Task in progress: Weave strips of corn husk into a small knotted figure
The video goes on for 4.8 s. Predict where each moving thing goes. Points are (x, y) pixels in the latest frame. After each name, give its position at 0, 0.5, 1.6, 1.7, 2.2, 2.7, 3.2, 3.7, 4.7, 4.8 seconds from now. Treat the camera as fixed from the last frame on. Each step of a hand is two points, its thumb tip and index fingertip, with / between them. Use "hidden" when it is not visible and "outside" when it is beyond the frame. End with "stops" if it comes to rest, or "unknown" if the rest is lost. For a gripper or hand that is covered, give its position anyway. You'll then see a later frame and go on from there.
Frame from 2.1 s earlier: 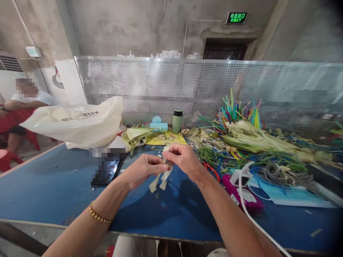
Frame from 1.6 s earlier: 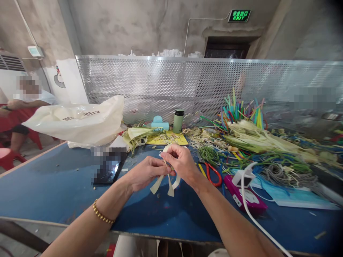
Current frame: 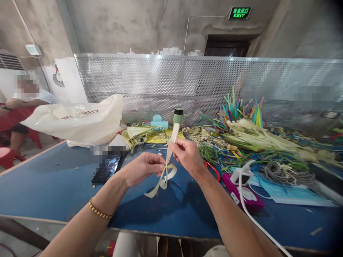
pale knotted corn husk strips: (166, 167) (162, 156) (161, 162) (161, 161) (159, 150) (162, 151) (161, 150) (156, 147) (163, 155) (163, 155)
left hand: (167, 169)/(168, 171) (164, 155)/(162, 159) (165, 158)/(163, 162) (164, 158)/(162, 162) (159, 148)/(157, 147) (162, 149)/(161, 153) (162, 150)/(161, 153) (159, 147)/(160, 147) (166, 153)/(168, 157) (165, 153)/(168, 157)
right hand: (168, 143)/(174, 155) (166, 145)/(166, 153) (163, 157)/(166, 159) (163, 156)/(166, 158) (163, 150)/(166, 156) (165, 153)/(165, 159) (163, 154)/(165, 161) (168, 145)/(169, 154) (164, 144)/(171, 154) (163, 144)/(171, 155)

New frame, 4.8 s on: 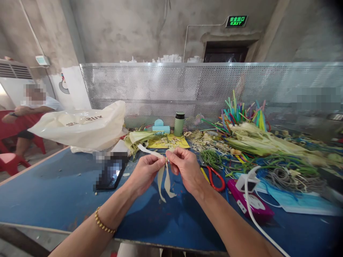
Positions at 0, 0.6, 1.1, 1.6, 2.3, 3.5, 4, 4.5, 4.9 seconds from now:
pale knotted corn husk strips: (166, 161) (161, 158) (158, 158) (163, 161) (162, 160) (164, 166) (166, 164) (164, 164) (163, 161)
left hand: (168, 159)/(171, 163) (161, 153)/(162, 157) (162, 154)/(160, 160) (164, 159)/(167, 165) (164, 159)/(163, 166) (171, 171)/(170, 174) (167, 162)/(170, 170) (167, 163)/(165, 168) (165, 158)/(163, 161)
right hand: (166, 150)/(174, 161) (164, 158)/(167, 165) (164, 160)/(165, 167) (171, 152)/(166, 153) (166, 156)/(170, 163) (163, 159)/(168, 164) (165, 153)/(167, 162) (166, 158)/(169, 164) (173, 153)/(171, 153)

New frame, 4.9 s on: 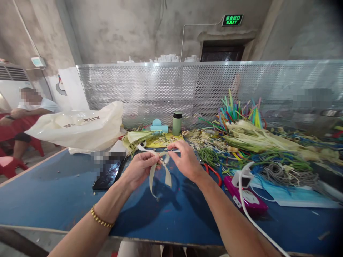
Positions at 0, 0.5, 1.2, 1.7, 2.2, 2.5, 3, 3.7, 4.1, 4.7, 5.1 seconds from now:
pale knotted corn husk strips: (161, 160) (162, 155) (164, 152) (165, 154) (165, 158) (166, 159) (160, 153) stops
left hand: (162, 157)/(161, 160) (164, 149)/(162, 152) (167, 152)/(168, 156) (167, 152)/(170, 160) (170, 156)/(170, 160) (171, 158)/(170, 160) (161, 149)/(165, 152) (162, 148)/(166, 151) (165, 151)/(169, 153) (164, 151)/(164, 153) (164, 150)/(166, 151)
right hand: (170, 151)/(169, 152) (165, 152)/(166, 156) (167, 150)/(170, 156) (167, 148)/(169, 159) (166, 151)/(170, 157) (167, 151)/(172, 158) (172, 145)/(173, 154) (163, 156)/(166, 160) (165, 153)/(165, 157) (165, 154)/(164, 157) (171, 146)/(169, 147)

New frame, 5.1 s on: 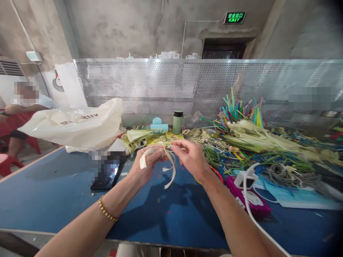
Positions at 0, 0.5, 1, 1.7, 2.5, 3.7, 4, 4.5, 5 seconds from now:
pale knotted corn husk strips: (164, 151) (165, 153) (165, 152) (171, 160) (166, 155) (174, 172) (173, 173) (165, 160) (164, 157)
left hand: (166, 150)/(168, 151) (167, 152)/(166, 154) (166, 149)/(166, 153) (175, 158)/(174, 162) (169, 154)/(169, 158) (177, 173)/(172, 177) (176, 173)/(173, 177) (169, 158)/(166, 164) (168, 156)/(166, 158)
right hand: (173, 146)/(171, 147) (170, 153)/(169, 157) (170, 150)/(170, 157) (169, 148)/(175, 155) (171, 155)/(173, 164) (171, 152)/(170, 153) (170, 153)/(169, 154) (168, 155)/(168, 156) (166, 154)/(161, 156)

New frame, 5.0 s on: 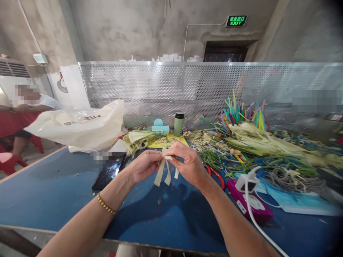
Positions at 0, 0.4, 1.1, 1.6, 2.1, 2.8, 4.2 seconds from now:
pale knotted corn husk strips: (165, 158) (162, 158) (161, 152) (166, 156) (166, 158) (165, 157) (167, 156)
left hand: (168, 157)/(167, 160) (165, 152)/(164, 156) (161, 147)/(160, 151) (165, 153)/(165, 155) (168, 158)/(165, 162) (163, 150)/(160, 153) (165, 154)/(164, 156)
right hand: (167, 156)/(162, 158) (167, 157)/(161, 161) (179, 149)/(173, 147) (169, 157)/(169, 163) (175, 152)/(176, 155) (165, 155)/(160, 155) (169, 154)/(168, 160)

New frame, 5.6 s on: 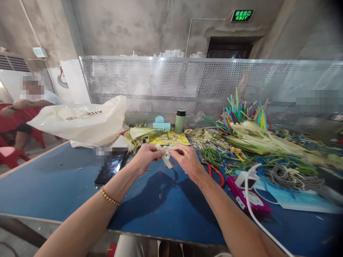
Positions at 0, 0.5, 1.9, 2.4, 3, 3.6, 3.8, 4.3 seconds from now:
left hand: (169, 152)/(162, 157) (162, 148)/(155, 153) (173, 164)/(167, 165) (174, 160)/(166, 164) (172, 162)/(166, 164) (167, 160)/(160, 160) (169, 161)/(161, 161) (169, 163)/(162, 163)
right hand: (170, 151)/(177, 156) (170, 152)/(172, 157) (169, 151)/(173, 154) (169, 150)/(172, 154) (169, 149)/(172, 156) (182, 155)/(177, 154) (178, 161)/(169, 153) (171, 154)/(171, 160)

